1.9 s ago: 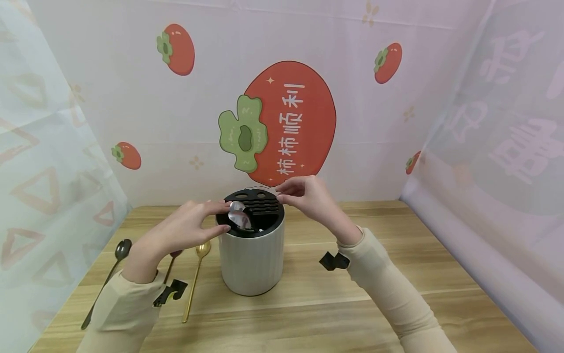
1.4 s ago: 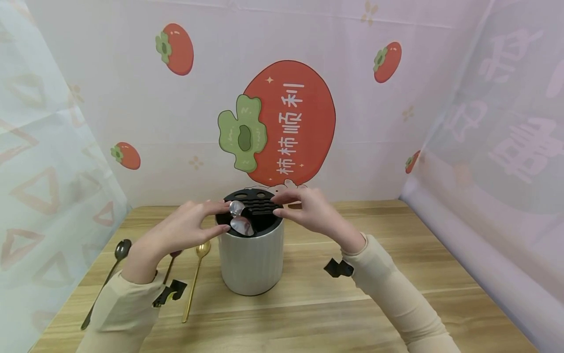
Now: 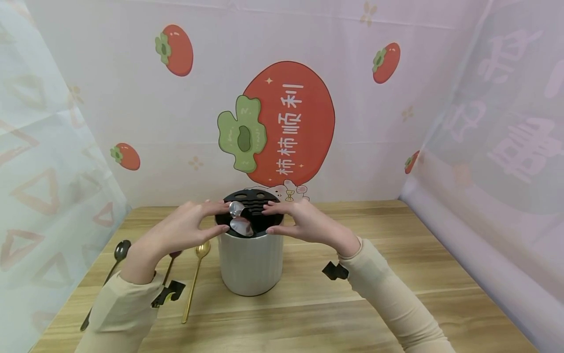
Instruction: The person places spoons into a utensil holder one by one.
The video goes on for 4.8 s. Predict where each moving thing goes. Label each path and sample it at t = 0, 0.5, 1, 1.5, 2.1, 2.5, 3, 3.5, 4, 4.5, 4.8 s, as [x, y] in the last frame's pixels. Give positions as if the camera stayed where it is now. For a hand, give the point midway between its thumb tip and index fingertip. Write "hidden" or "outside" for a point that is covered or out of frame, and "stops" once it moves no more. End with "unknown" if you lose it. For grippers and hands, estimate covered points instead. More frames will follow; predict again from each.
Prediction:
left hand: [228, 220] [224, 219] [203, 218] [197, 238] [192, 259] [191, 262] [196, 270] [194, 272] stops

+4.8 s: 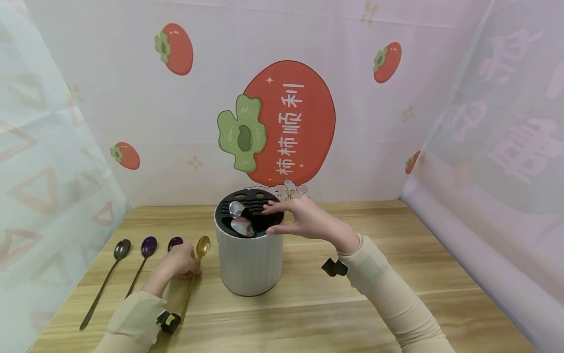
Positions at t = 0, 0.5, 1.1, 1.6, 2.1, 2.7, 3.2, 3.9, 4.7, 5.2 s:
gold spoon: [194, 274] [195, 270] [194, 263] [193, 254] [194, 243] [196, 231] [199, 222] [199, 204] [198, 182] [195, 169]
left hand: [195, 275] [194, 271] [194, 263] [194, 253] [193, 244] [197, 234] [199, 223] [200, 206] [199, 184] [197, 172]

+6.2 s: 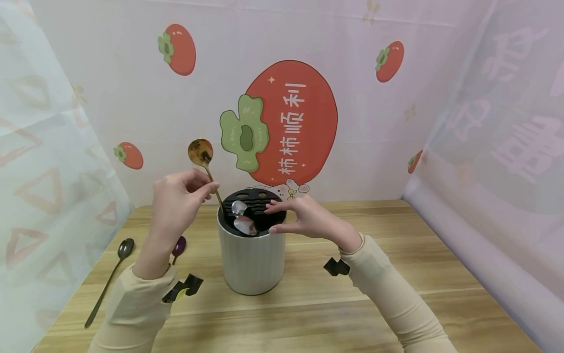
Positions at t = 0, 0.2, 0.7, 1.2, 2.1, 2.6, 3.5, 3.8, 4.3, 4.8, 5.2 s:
gold spoon: [212, 183] [216, 187] [221, 198] [221, 207] stops
purple spoon: [175, 260] [175, 260] [175, 260] [175, 260] [175, 260] [175, 260] [171, 273] stops
left hand: [214, 187] [216, 192] [222, 207] [207, 211] [191, 233] [180, 246] [168, 263] [168, 268] [171, 269] stops

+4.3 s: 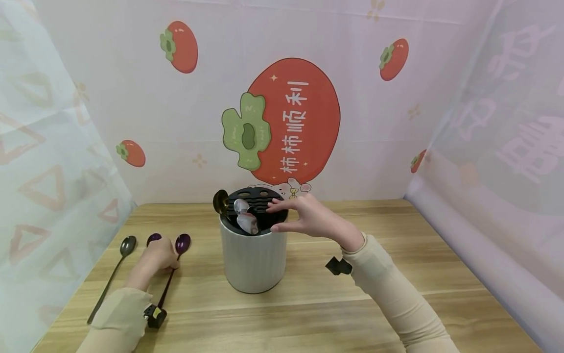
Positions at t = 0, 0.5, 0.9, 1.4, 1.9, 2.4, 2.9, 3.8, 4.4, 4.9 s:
purple spoon: [173, 272] [173, 271] [175, 271] [176, 269] [176, 267] [176, 260] [180, 249] [189, 231] [195, 218] [197, 209]
left hand: [172, 267] [173, 269] [174, 268] [175, 268] [174, 265] [176, 257] [180, 244] [187, 225] [196, 215] [199, 206]

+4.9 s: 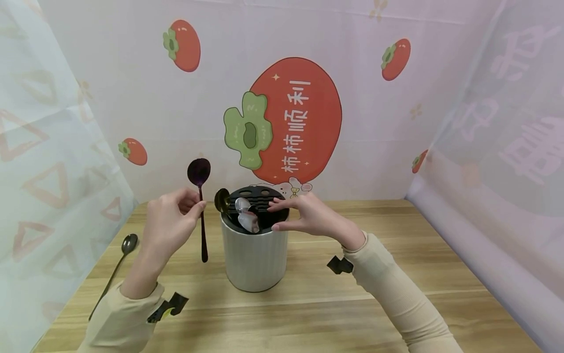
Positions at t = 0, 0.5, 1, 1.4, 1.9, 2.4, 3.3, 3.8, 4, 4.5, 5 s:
purple spoon: [201, 206] [205, 197] [207, 187] [207, 178] [208, 168] [215, 172] [227, 179] [230, 184] [228, 186] [232, 190] [235, 194]
left hand: [201, 205] [204, 197] [206, 188] [208, 180] [209, 172] [215, 172] [227, 178] [230, 183] [228, 185] [231, 191] [227, 194]

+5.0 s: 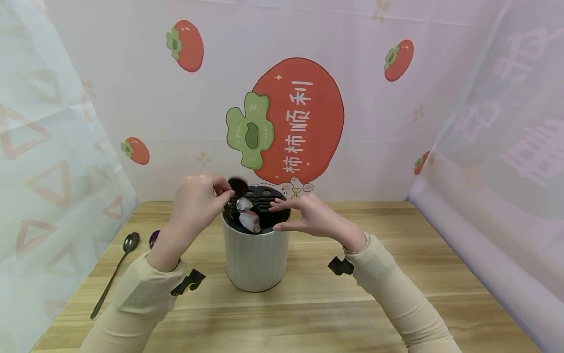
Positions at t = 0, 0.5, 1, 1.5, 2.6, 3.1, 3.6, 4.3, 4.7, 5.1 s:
purple spoon: [237, 194] [227, 204] stops
purple spoon: [153, 237] [153, 237] [153, 237] [153, 237] [153, 237] [153, 237] [147, 268] stops
left hand: [229, 194] [209, 188] [192, 199] [177, 213] [157, 240] [150, 249] [146, 259] [145, 260] [146, 263] [147, 266]

